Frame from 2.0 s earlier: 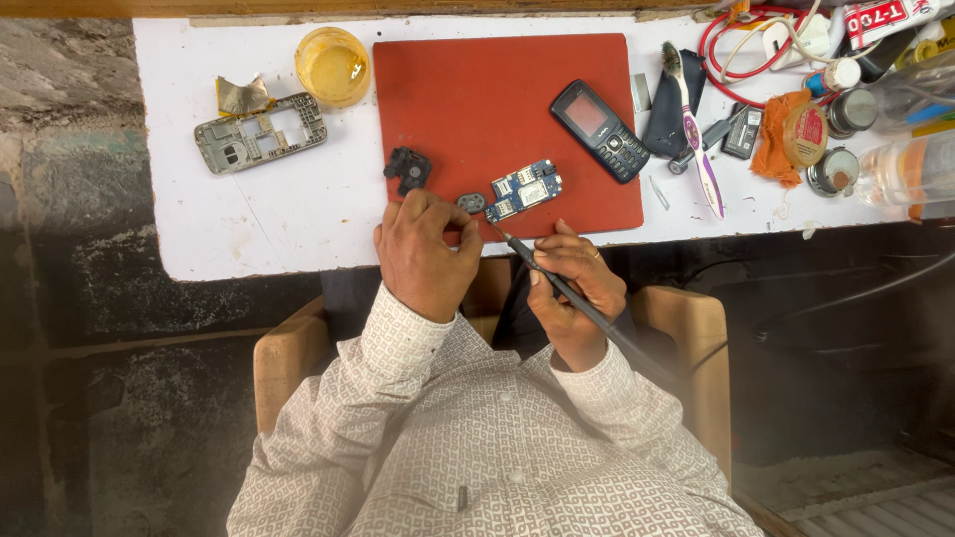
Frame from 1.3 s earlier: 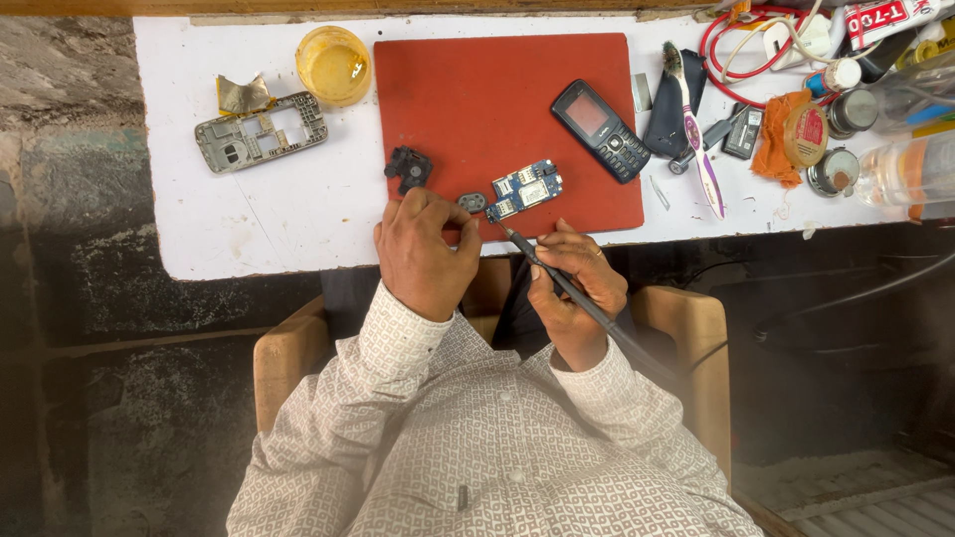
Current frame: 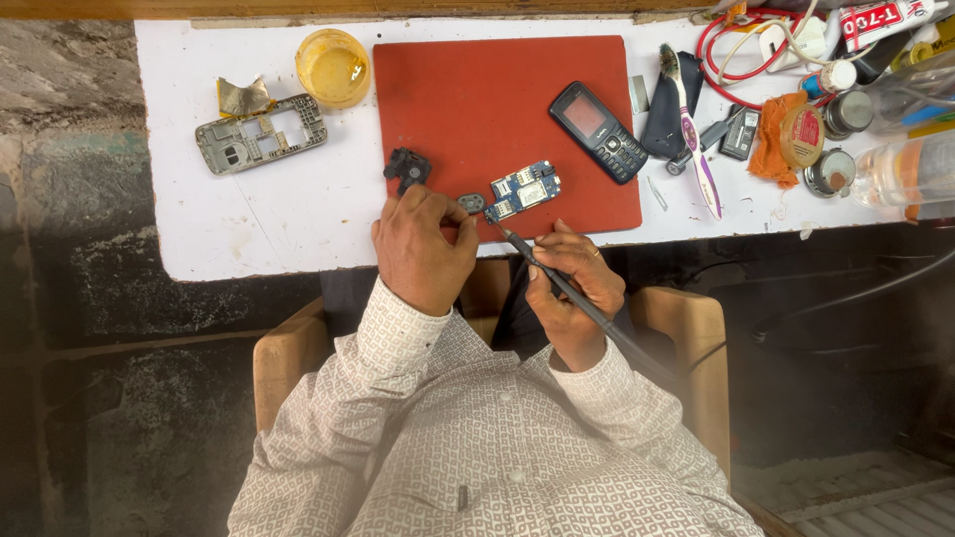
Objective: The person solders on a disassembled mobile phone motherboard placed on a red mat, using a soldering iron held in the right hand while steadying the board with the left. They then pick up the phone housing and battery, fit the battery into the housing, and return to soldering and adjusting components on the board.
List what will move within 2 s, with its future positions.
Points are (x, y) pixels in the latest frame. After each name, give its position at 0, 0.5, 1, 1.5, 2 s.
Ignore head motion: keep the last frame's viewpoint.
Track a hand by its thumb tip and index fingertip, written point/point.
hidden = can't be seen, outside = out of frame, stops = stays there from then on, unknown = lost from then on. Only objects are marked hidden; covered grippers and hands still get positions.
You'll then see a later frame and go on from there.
black soldering iron: (580, 301) (580, 301) (588, 298) (707, 312) (942, 357)
left hand: (466, 225)/(460, 231) (467, 224)/(459, 230) (466, 224)/(459, 231) (459, 219)/(454, 224) (418, 205)/(423, 197)
right hand: (531, 265)/(535, 253) (531, 265)/(535, 253) (540, 264)/(545, 255) (677, 283)/(690, 274) outside

